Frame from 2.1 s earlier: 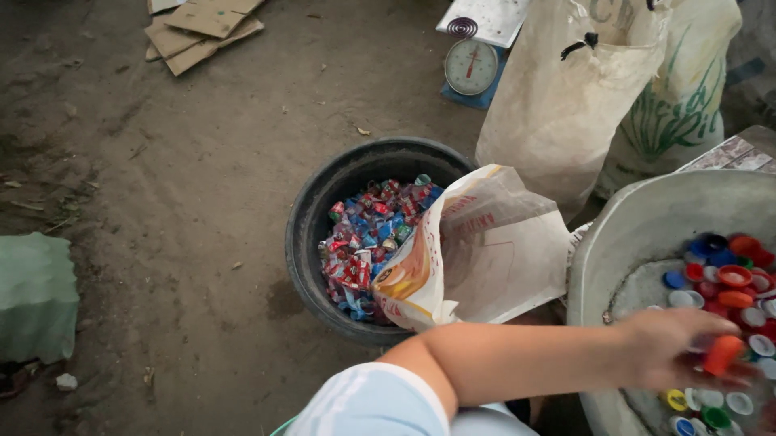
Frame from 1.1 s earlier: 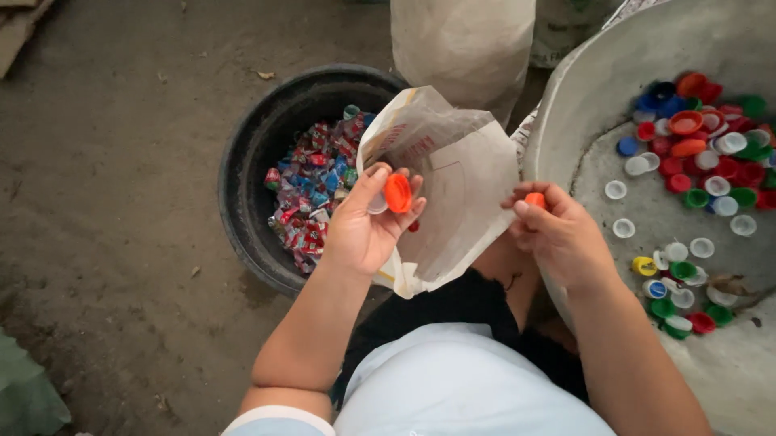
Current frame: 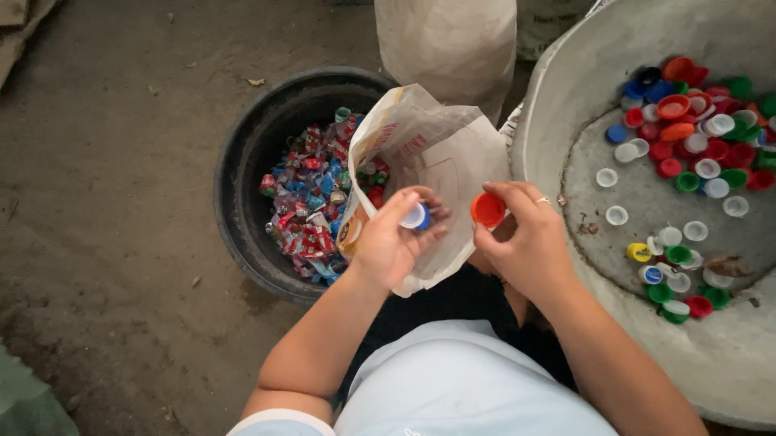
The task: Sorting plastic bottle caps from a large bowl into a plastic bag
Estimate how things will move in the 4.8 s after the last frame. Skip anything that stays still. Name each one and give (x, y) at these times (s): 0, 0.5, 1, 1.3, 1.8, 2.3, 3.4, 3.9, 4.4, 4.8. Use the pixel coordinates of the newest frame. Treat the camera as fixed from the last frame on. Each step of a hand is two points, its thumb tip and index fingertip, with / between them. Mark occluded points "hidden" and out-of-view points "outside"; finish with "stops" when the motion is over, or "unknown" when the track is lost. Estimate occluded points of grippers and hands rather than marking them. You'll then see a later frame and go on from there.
blue bottle cap: (421, 218) (430, 223) (416, 216) (416, 214) (481, 216) hidden hidden hidden hidden hidden
white bottle cap: (411, 216) (426, 231) (483, 215) hidden hidden hidden hidden hidden hidden hidden
brown dried leaf scrap: (726, 265) (726, 265) (726, 265) (726, 265) (726, 265) (726, 265) outside outside stops
handful of yellow, white and green bottle caps: (655, 260) (655, 260) (655, 260) (655, 260) (655, 260) (655, 260) (655, 260) (655, 260) (649, 240) (649, 231)
left hand: (412, 193)/(425, 190) (427, 214)/(447, 192) (410, 210)/(418, 184) (402, 201)/(413, 186) (413, 230)/(428, 212) (442, 225)/(456, 214) (590, 257)/(604, 235) (589, 248)/(598, 226) stops
right hand: (471, 227)/(483, 188) (432, 255)/(433, 211) (477, 235)/(474, 189) (448, 242)/(454, 195) (465, 229)/(473, 200) (569, 233)/(582, 202) (767, 239)/(762, 239) (641, 300)/(670, 231) (603, 252)/(618, 206) (619, 239)/(622, 217)

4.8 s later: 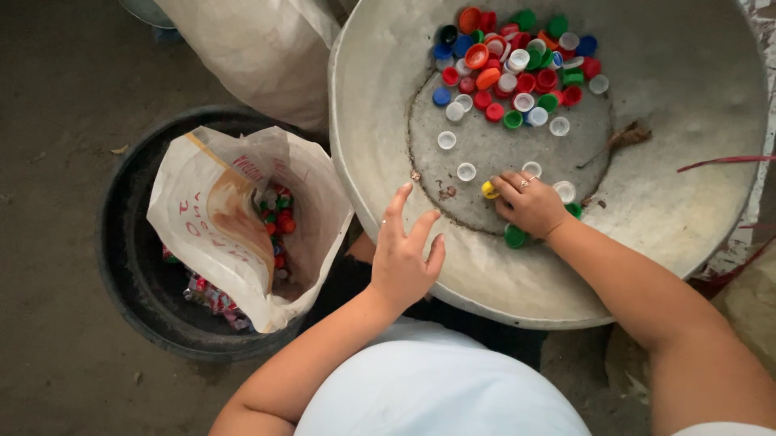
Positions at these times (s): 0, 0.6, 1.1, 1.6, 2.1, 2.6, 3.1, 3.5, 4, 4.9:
handful of yellow, white and green bottle caps: (500, 193) (549, 177) (452, 244) (319, 284) (334, 266) (288, 311) (315, 293) (317, 297) (321, 303) (304, 268)
left hand: (438, 234)/(437, 213) (437, 237)/(435, 217) (453, 263)/(448, 220) (372, 277)/(366, 270) (286, 268)/(277, 262) (321, 282)/(319, 257) (281, 264)/(264, 243) (333, 280)/(330, 268) (333, 287)/(333, 255) (343, 269)/(323, 240)
right hand: (498, 200)/(492, 181) (543, 172)/(548, 148) (491, 213)/(461, 187) (391, 237)/(368, 208) (383, 234)/(374, 217) (338, 283)/(335, 258) (353, 247)/(346, 248) (346, 248)/(341, 249) (341, 257)/(333, 254) (318, 221)/(328, 231)

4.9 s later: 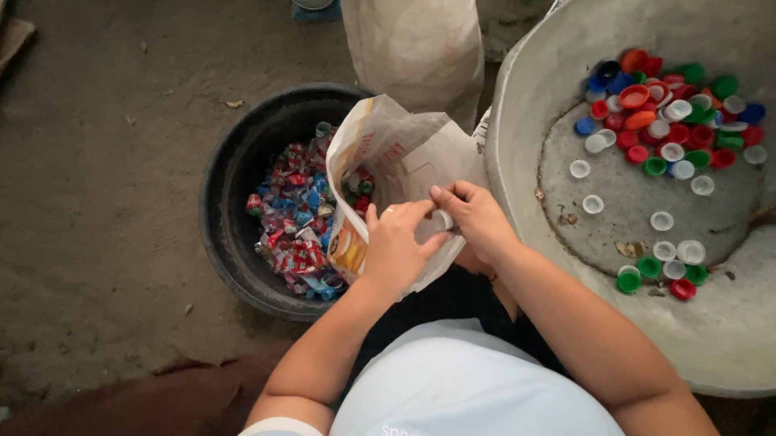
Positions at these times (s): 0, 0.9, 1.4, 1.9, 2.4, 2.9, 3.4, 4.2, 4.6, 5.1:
handful of yellow, white and green bottle caps: (445, 219) (440, 206) (447, 204) (433, 212) (423, 227) hidden hidden hidden hidden hidden
handful of orange, red and white bottle caps: hidden hidden hidden (635, 111) (635, 111) (635, 111) (635, 111) (658, 89) (707, 109) (706, 159)
handful of green, red and orange bottle caps: hidden hidden hidden (694, 123) (694, 123) (694, 123) (694, 123) (660, 98) (720, 118) (758, 171)
left hand: (453, 238)/(438, 208) (403, 239)/(390, 198) (414, 218)/(413, 206) (441, 226)/(427, 209) (393, 233)/(378, 199) (507, 229)/(518, 187) (584, 111)/(560, 96) (604, 105)/(598, 111) (624, 118)/(616, 127) (631, 141)/(637, 144)
right hand: (435, 190)/(438, 203) (433, 223)/(432, 196) (438, 226)/(432, 197) (435, 231)/(426, 203) (429, 247)/(413, 191) (607, 218)/(638, 168) (665, 149)/(707, 141) (624, 116)/(622, 112) (675, 117)/(677, 111) (740, 167)/(722, 163)

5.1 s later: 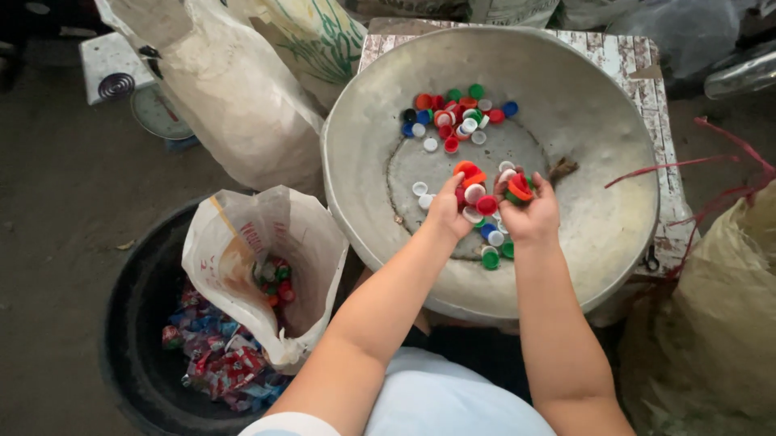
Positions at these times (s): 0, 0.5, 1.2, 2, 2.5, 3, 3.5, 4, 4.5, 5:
handful of orange, red and white bottle caps: (473, 193) (470, 188) (284, 270) (193, 317) (221, 310) (221, 314) (217, 318) (219, 316) (226, 315) (233, 302)
handful of green, red and orange bottle caps: (518, 187) (539, 198) (425, 232) (295, 290) (289, 308) (285, 281) (271, 295) (286, 301) (231, 335) hidden
left hand: (459, 173)/(465, 175) (451, 169)/(460, 172) (284, 240)/(307, 237) (224, 277)/(251, 269) (248, 273)/(272, 271) (249, 273)/(273, 273) (247, 278)/(271, 277) (244, 283)/(269, 280) (249, 281)/(271, 280) (261, 271)/(282, 271)
right hand: (535, 172)/(524, 172) (550, 185)/(543, 181) (447, 222)/(442, 203) (340, 272)/(341, 258) (331, 263)/(323, 267) (318, 276)/(327, 259) (331, 271)/(328, 251) (334, 247)/(335, 264) (302, 302)/(309, 268) (275, 327)/(295, 299)

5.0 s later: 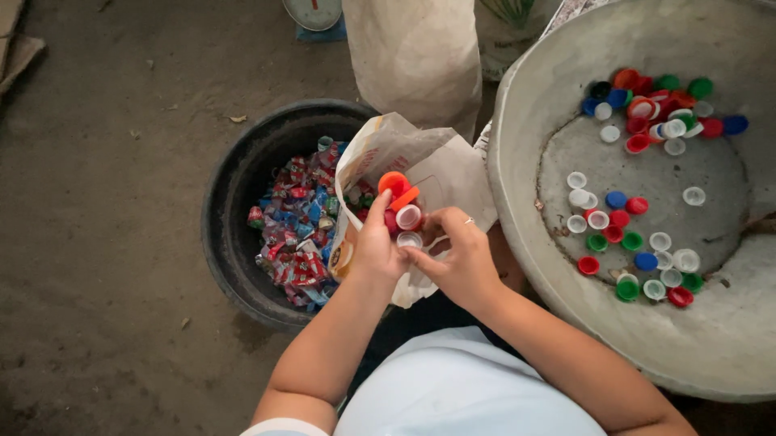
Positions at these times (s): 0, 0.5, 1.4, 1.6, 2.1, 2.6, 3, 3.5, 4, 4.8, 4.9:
handful of orange, red and white bottle caps: (401, 210) (401, 204) (404, 211) (407, 210) (390, 209) (403, 214) (397, 217) (381, 217) (387, 219) (410, 238) (408, 240)
left hand: (386, 191)/(403, 198) (386, 191)/(397, 195) (389, 197)/(392, 199) (395, 195)/(396, 198) (374, 195)/(373, 197) (392, 203)/(392, 200) (387, 202)/(387, 199) (370, 204)/(369, 204) (374, 205)/(375, 205) (402, 217)/(406, 213) (400, 215)/(406, 209)
right hand: (400, 249)/(426, 230) (403, 253)/(427, 225) (401, 240)/(424, 213) (409, 238)/(429, 212) (418, 237)/(432, 200) (410, 236)/(421, 201) (421, 239)/(429, 202) (437, 246)/(429, 203) (433, 246)/(431, 210) (422, 213)/(404, 198) (427, 215)/(414, 193)

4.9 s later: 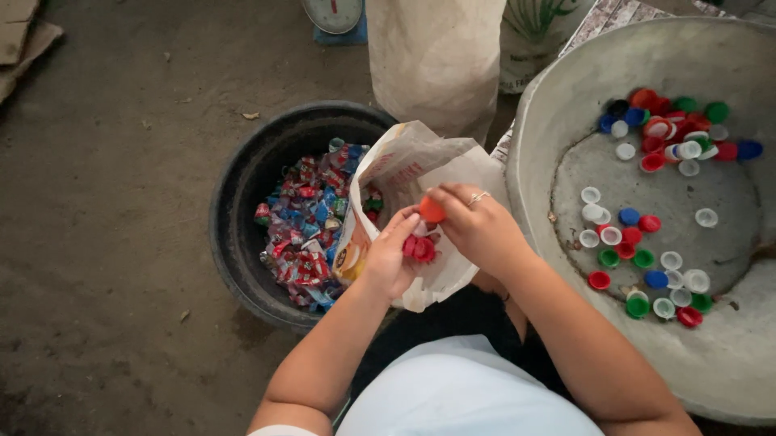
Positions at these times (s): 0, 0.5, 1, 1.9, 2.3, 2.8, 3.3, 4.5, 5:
handful of orange, red and white bottle caps: (420, 240) (404, 232) (408, 229) (398, 224) (398, 222) (413, 223) (404, 209) hidden hidden
left hand: (413, 215)/(418, 209) (384, 206)/(400, 203) (399, 210)/(411, 200) (407, 229)/(393, 194) (409, 233)/(393, 191) (417, 220)/(411, 194) (399, 202)/(394, 186) (414, 208)/(406, 174) (460, 242)/(433, 224)
right hand: (441, 216)/(430, 193) (454, 224)/(437, 195) (420, 243)/(408, 215) (436, 235)/(432, 208) (450, 260)/(451, 225) (414, 249)/(424, 205) (447, 237)/(450, 204) (441, 253)/(442, 200) (489, 253)/(494, 215)

